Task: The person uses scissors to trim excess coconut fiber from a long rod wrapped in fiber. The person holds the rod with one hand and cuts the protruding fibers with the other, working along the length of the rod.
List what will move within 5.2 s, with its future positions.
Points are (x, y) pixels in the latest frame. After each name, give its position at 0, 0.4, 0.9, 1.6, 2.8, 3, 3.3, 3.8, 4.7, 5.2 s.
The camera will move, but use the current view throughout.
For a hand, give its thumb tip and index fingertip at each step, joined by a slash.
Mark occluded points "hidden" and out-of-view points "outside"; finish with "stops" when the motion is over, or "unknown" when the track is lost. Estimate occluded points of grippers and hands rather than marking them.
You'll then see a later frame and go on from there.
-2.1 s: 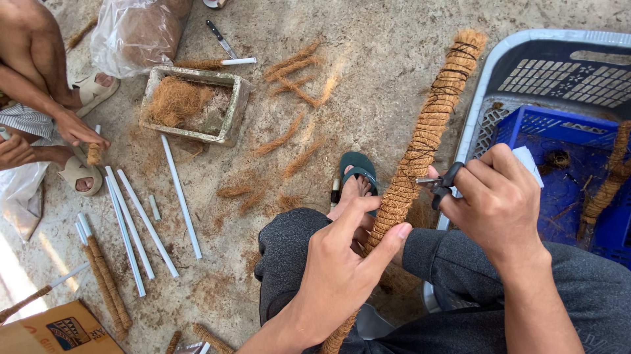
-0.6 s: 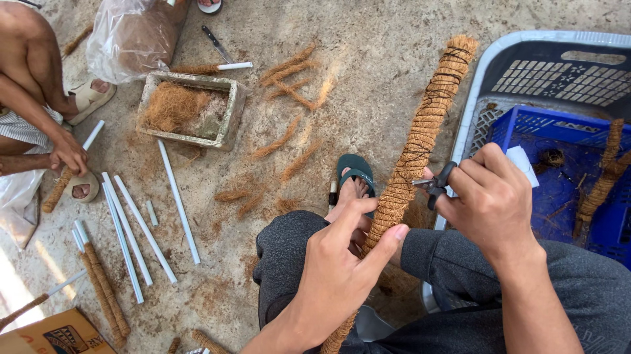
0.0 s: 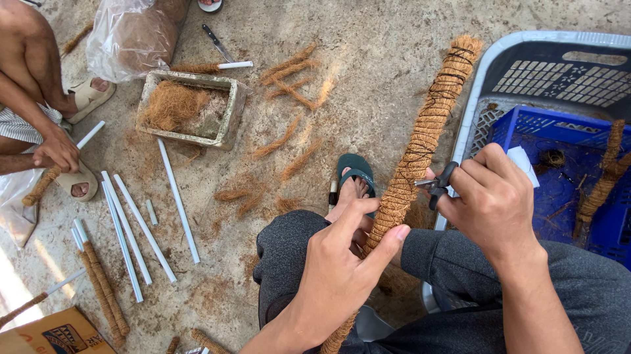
long coconut-fiber-wrapped rod: (396, 199) (396, 199) (397, 201) (396, 204) (380, 202) (375, 203) (378, 210) (378, 204) (397, 212) (412, 224)
black-and-orange-handled scissors: (435, 183) (435, 183) (434, 185) (446, 189) (427, 185) (426, 184) (434, 188) (435, 191) (441, 190) (482, 193)
left hand: (401, 233)/(381, 211) (403, 234)/(381, 213) (403, 236)/(379, 211) (406, 235)/(374, 212) (376, 219)/(367, 209) (373, 221)/(362, 209) (370, 227)/(369, 231) (388, 233)/(378, 227) (409, 250)/(384, 236) (421, 263)/(389, 244)
right hand: (432, 177)/(452, 186) (441, 185)/(442, 177) (437, 184)/(443, 180) (451, 206)/(469, 208) (422, 190)/(466, 195) (429, 189)/(467, 196) (456, 193)/(469, 195) (409, 196)/(454, 192) (434, 172)/(461, 193) (416, 209)/(410, 192)

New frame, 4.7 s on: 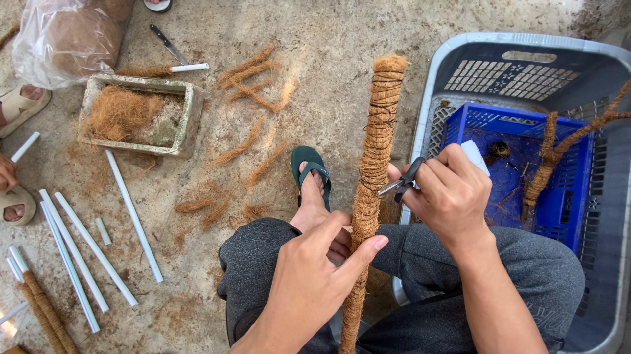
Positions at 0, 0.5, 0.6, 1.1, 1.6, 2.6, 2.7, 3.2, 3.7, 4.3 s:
long coconut-fiber-wrapped rod: (367, 206) (380, 217) (398, 208) (505, 176) (525, 165) (407, 98) (415, 98) (409, 101) (404, 102) (389, 96)
black-and-orange-handled scissors: (403, 182) (440, 183) (464, 175) (599, 140) (625, 143) (419, 156) (416, 159) (423, 152) (413, 162) (407, 157)
left hand: (380, 243)/(355, 231) (392, 254)/(359, 239) (395, 256)/(369, 237) (400, 293)/(386, 277) (388, 280)/(389, 271) (339, 230)/(347, 242) (341, 230)/(347, 240) (343, 229)/(347, 236) (343, 227)/(351, 237) (339, 220)/(350, 229)
right hand: (396, 165)/(422, 184) (383, 202)/(375, 186) (413, 191)/(388, 180) (585, 138)/(517, 139) outside/(566, 111) (394, 157)/(438, 168) (396, 160)/(429, 169) (427, 143)/(449, 168) (397, 155)/(431, 171) (419, 161)/(436, 173)

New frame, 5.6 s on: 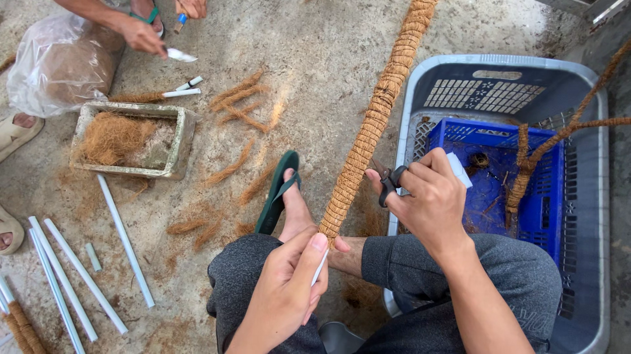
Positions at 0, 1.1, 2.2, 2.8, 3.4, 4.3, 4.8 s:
long coconut-fiber-wrapped rod: (375, 123) (378, 122) (375, 125) (360, 123) (355, 117) stops
black-and-orange-handled scissors: (386, 180) (389, 180) (390, 180) (374, 189) (370, 187) stops
left hand: (319, 238)/(345, 250) (327, 238)/(347, 246) (331, 243)/(338, 242) (333, 240)/(319, 222) (323, 232)/(306, 218) (322, 231)/(302, 217) (324, 235)/(307, 219)
right hand: (376, 173)/(406, 193) (378, 176)/(408, 191) (374, 172)/(407, 192) (372, 197)/(393, 196) (384, 195)/(398, 195) (380, 193)/(392, 195) (374, 194)/(392, 195)

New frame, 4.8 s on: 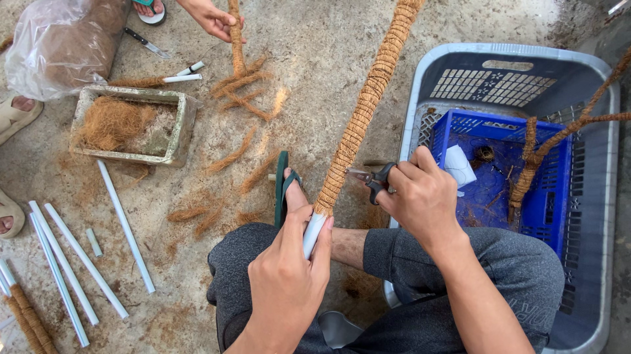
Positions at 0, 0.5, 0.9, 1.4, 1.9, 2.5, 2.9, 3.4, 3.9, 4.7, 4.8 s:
black-and-orange-handled scissors: (375, 179) (372, 181) (374, 180) (370, 184) stops
left hand: (328, 226)/(311, 210) (328, 228)/(313, 217) (327, 225)/(312, 213) (327, 227)/(311, 213) (324, 224)/(307, 212) (322, 225)/(305, 209) (318, 221)/(303, 208) stops
right hand: (379, 186)/(398, 188) (369, 188)/(390, 186) (381, 184)/(394, 186) (368, 188)/(389, 189) (368, 186)/(393, 192) (351, 192)/(385, 201) (355, 188)/(388, 199) (357, 188)/(388, 201) (359, 189)/(388, 202) (378, 186)/(395, 193) (378, 188)/(394, 192)

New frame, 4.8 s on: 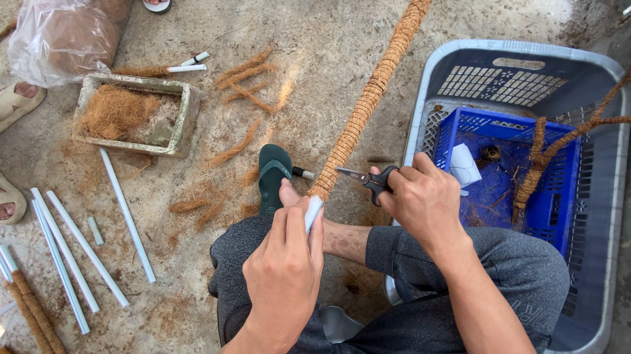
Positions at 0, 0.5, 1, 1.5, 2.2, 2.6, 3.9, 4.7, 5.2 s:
long coconut-fiber-wrapped rod: (366, 106) (367, 105) (389, 108) (386, 109) (380, 108) (376, 108) hidden hidden (429, 15)
black-and-orange-handled scissors: (370, 180) (379, 174) (384, 169) (381, 175) (385, 176) (385, 175) (368, 168) (359, 171) (397, 159)
right hand: (380, 184)/(397, 189) (383, 173)/(405, 186) (408, 180)/(415, 171) (406, 181)/(414, 173) (396, 172)/(415, 178) (402, 178)/(416, 181) (384, 184)/(397, 182) (373, 187)/(385, 181) (387, 166)/(407, 186)

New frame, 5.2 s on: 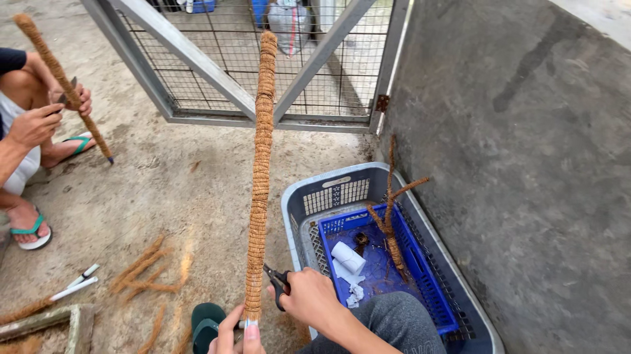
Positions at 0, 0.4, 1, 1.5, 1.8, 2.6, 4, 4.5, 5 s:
long coconut-fiber-wrapped rod: (260, 182) (255, 173) (231, 222) (282, 211) (298, 211) (267, 216) (270, 215) (271, 215) (277, 219)
black-and-orange-handled scissors: (277, 280) (295, 296) (292, 350) (297, 351) (296, 349) (293, 352) (294, 353) (294, 351) (297, 346)
left hand: (247, 323)/(237, 308) (248, 336)/(242, 323) (225, 352)/(239, 332) (236, 342)/outside (243, 343)/outside (244, 345)/(258, 347) (250, 343)/outside (237, 342)/(260, 345) (243, 346)/(255, 341)
right hand: (271, 290)/(294, 298) (274, 309)/(297, 318) outside outside outside outside outside outside outside

